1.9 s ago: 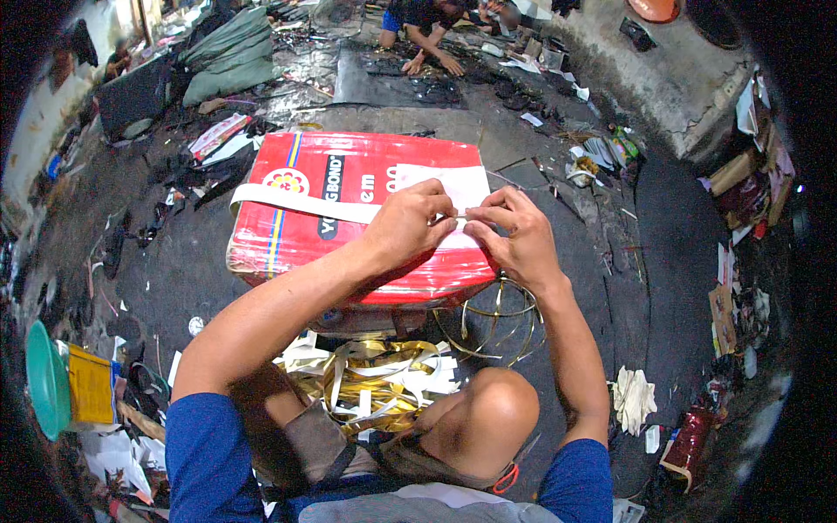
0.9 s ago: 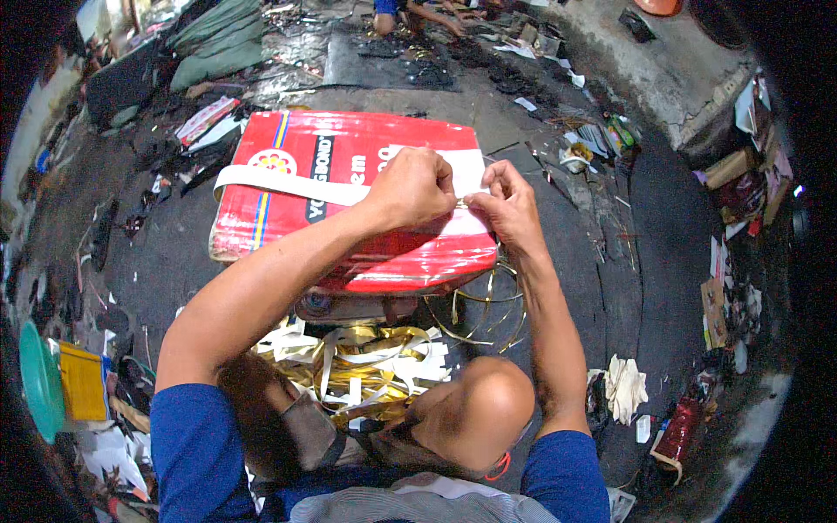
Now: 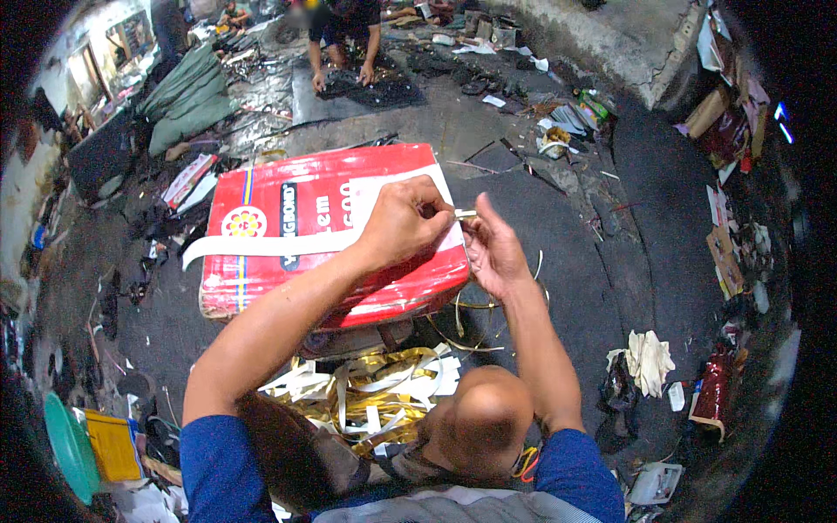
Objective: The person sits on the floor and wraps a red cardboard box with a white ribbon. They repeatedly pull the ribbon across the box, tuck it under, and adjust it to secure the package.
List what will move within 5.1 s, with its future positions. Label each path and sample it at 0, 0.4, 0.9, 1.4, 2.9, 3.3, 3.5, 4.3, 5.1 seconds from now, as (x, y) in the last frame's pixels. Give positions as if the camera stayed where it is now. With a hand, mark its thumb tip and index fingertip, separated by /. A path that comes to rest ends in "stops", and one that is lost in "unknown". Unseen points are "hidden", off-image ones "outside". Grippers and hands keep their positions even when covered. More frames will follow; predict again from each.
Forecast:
white and gold ribbon strip: (298, 243) (299, 245) (323, 240) (452, 270) (518, 318) (463, 344) (494, 305) hidden hidden
white and gold ribbon strip: hidden hidden hidden hidden hidden hidden hidden (413, 380) (307, 248)
left hand: (451, 211)/(440, 213) (445, 214)/(436, 217) (444, 215)/(439, 215) (449, 218)/(446, 218) (466, 353)/(458, 360) (343, 404)/(342, 418) (330, 398)/(332, 413) (380, 415)/(381, 360) (201, 234)/(190, 207)
right hand: (476, 194)/(468, 222) (450, 180)/(449, 192) (440, 237)/(439, 244) (447, 307)/(448, 311) (611, 208)/(611, 205) (597, 224)/(599, 225) (594, 231)/(597, 236) (430, 395)/(424, 391) (425, 225)/(431, 219)

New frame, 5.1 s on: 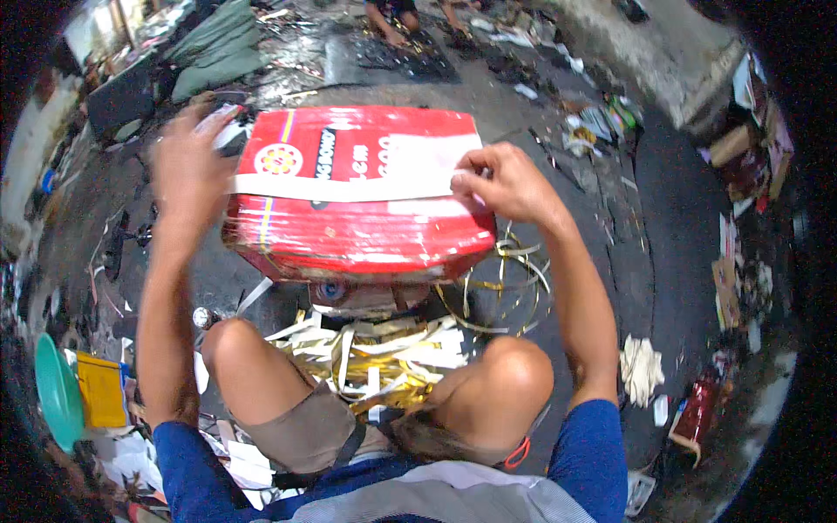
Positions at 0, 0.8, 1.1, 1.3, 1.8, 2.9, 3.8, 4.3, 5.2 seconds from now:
white and gold ribbon strip: (343, 191) (314, 172) (303, 168) (294, 167) (311, 164) (344, 175) (506, 181) (527, 219) (482, 240)
left hand: (233, 167)/(225, 140) (448, 190)/(445, 184) (452, 189)/(449, 180) (451, 188)/(447, 181) (448, 179)/(445, 176) (482, 180)/(477, 179) (483, 185)/(480, 184) (468, 186)/(481, 183) (463, 216)/(483, 174)
right hand: (460, 185)/(465, 181) (468, 195)/(468, 182) (471, 192)/(470, 178) (469, 187)/(470, 178) (466, 184)/(472, 173) (487, 146)/(492, 160) (449, 276)/(449, 272) (451, 285)/(454, 290) (466, 296)/(471, 298)

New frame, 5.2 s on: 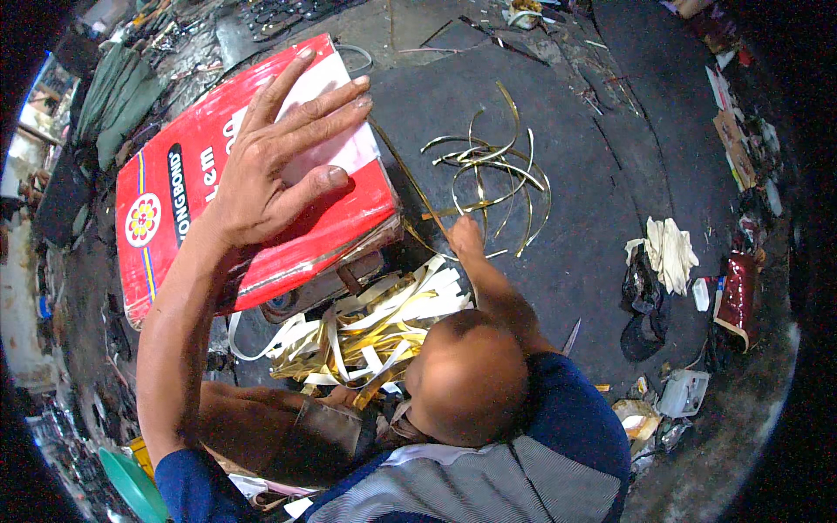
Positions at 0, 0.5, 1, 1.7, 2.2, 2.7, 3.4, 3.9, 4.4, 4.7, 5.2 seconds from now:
white and gold ribbon strip: (412, 179) (490, 186) (490, 186) hidden hidden hidden hidden hidden hidden hidden hidden
white and gold ribbon strip: hidden hidden hidden hidden (312, 365) (257, 369) (189, 220) (189, 220) stops
left hand: (343, 180)/(354, 107) (375, 195)/(372, 97) (375, 200)/(369, 93) (359, 371)/(357, 330) (306, 378)/(298, 382) (191, 396)/(184, 401) (306, 143)/(293, 105) (334, 142)/(330, 125) (334, 145)/(328, 131) (336, 143)/(328, 127) (335, 137)/(328, 132)
right hand: (447, 225)/(453, 225) (567, 213)/(564, 219) (397, 316)/(394, 309) (389, 333)/(394, 328) (361, 352)/(358, 333) (288, 403)/(273, 370) (346, 131)/(363, 117) (353, 136)/(346, 118) (359, 130)/(351, 113) (361, 132)/(348, 115) (359, 127)/(358, 109)

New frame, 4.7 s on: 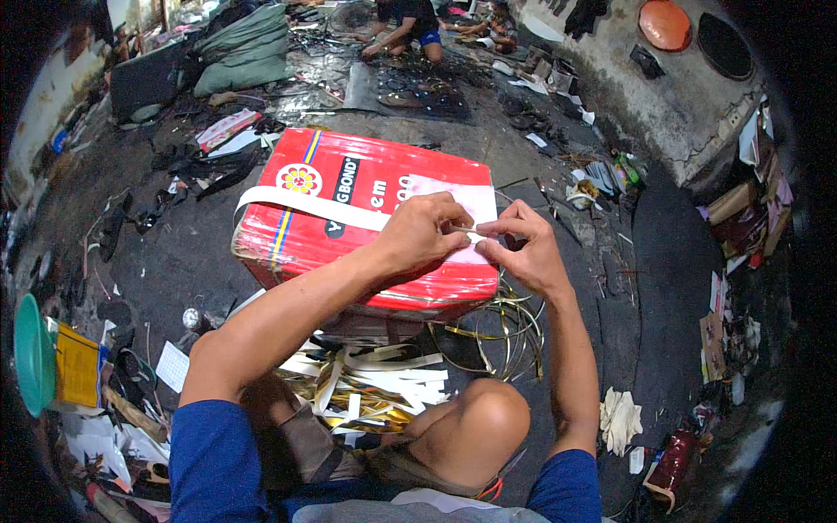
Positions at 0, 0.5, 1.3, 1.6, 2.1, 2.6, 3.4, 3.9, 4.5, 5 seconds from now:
white and gold ribbon strip: (327, 209) (327, 207) (336, 216) (339, 219) (340, 221) (358, 223) (454, 271) (448, 291) (519, 325) hidden
left hand: (465, 241)/(464, 227) (467, 236)/(462, 230) (483, 235)/(479, 231) (490, 236)/(484, 234) (485, 235)/(480, 233) (481, 230)/(473, 231) (480, 239)/(485, 238) (463, 245)/(484, 239) (483, 285)/(503, 229) (481, 278)/(506, 235)
right hand: (484, 243)/(482, 229) (481, 239)/(484, 228) (494, 225)/(492, 243) (506, 231)/(497, 246) (499, 201)/(493, 214) (453, 274)/(451, 278) (436, 319)/(437, 321) (445, 330)/(455, 330) (528, 344)/(532, 351) (408, 361)/(421, 345)

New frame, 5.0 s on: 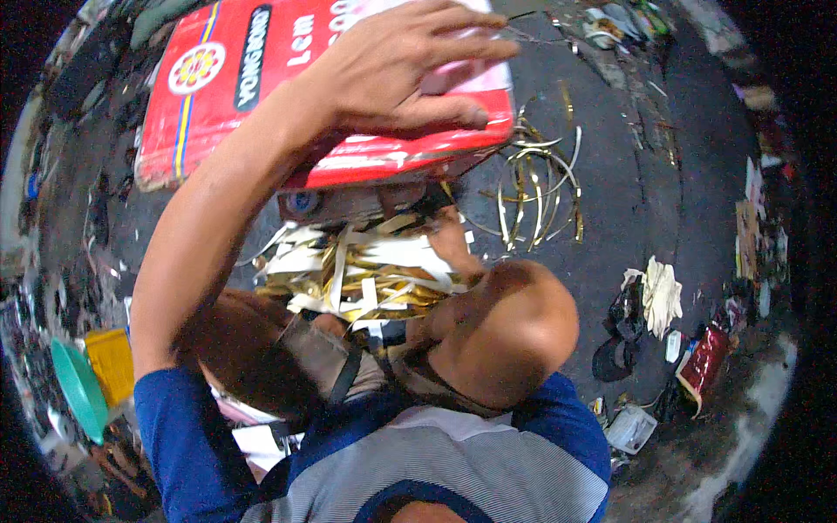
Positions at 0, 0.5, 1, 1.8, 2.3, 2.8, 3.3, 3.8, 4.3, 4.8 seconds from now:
white and gold ribbon strip: hidden (521, 166) (275, 71) (245, 91) (247, 84) (249, 88) (269, 92) (272, 90) (284, 95) (486, 118)
left hand: (485, 115)/(514, 49) (484, 209)/(532, 94) (128, 128)/(127, 135) (442, 66)/(437, 57) (447, 61)/(442, 54) (441, 51)/(433, 50) (474, 55)/(466, 57) (466, 54)/(463, 53) (474, 55)/(467, 54) (489, 60)/(480, 61)
right hand: (426, 226)/(438, 206) (485, 180)/(487, 142) (476, 57)/(478, 73) (468, 70)/(475, 56) (473, 64)/(475, 49) (472, 46)/(482, 41) (498, 49)/(502, 69) (469, 7)/(483, 28) (486, 52)/(479, 63) (469, 172)/(474, 173)

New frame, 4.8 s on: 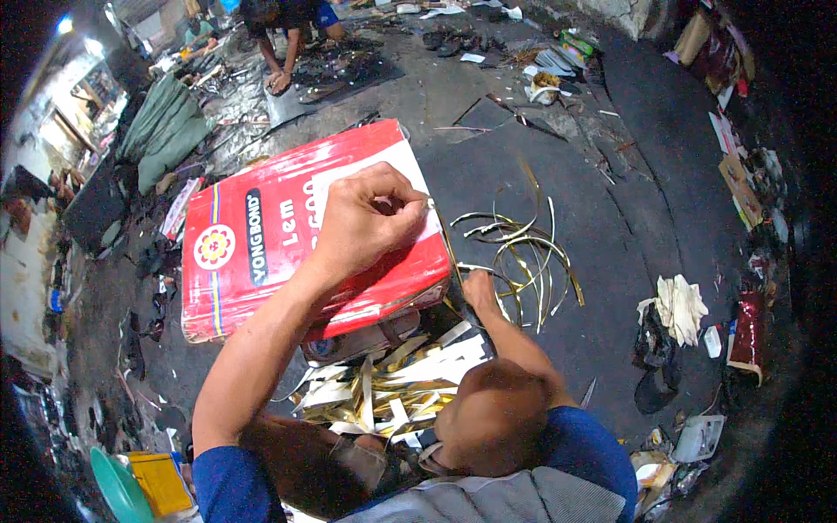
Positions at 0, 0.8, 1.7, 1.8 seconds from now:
white and gold ribbon strip: (443, 233) (432, 255) (534, 263) (534, 268)
left hand: (409, 204)/(404, 207) (391, 228)/(408, 210) (415, 269)/(421, 198) (416, 273)/(422, 197)
right hand: (453, 280)/(458, 279) (455, 291)/(457, 293) (506, 287)/(511, 288) (514, 288)/(518, 289)

